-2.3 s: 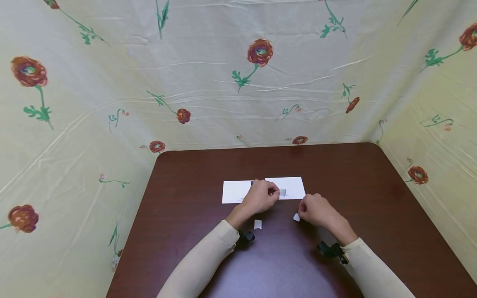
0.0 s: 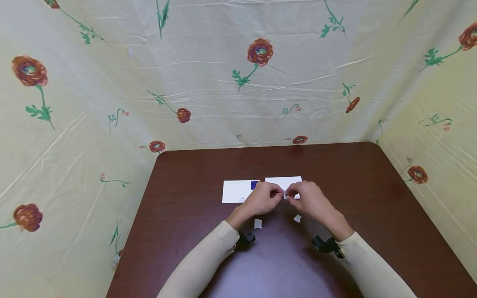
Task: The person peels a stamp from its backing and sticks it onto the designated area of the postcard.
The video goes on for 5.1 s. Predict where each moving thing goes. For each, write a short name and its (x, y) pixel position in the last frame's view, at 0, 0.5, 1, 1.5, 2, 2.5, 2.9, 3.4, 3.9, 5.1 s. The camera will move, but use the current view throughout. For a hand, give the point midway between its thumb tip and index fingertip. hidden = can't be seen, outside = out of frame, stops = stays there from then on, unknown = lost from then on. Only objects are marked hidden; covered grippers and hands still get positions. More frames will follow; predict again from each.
green postage stamp: (285, 195) (285, 194) (287, 192) (290, 187) (294, 180) (296, 175) (297, 174) (298, 176) (299, 179) (299, 180)
left hand: (275, 195) (276, 194) (276, 189) (279, 185) (283, 178) (286, 174) (286, 174) (287, 176) (287, 178) (286, 180)
right hand: (280, 197) (279, 195) (283, 191) (287, 186) (290, 178) (293, 174) (293, 174) (295, 175) (295, 178) (295, 180)

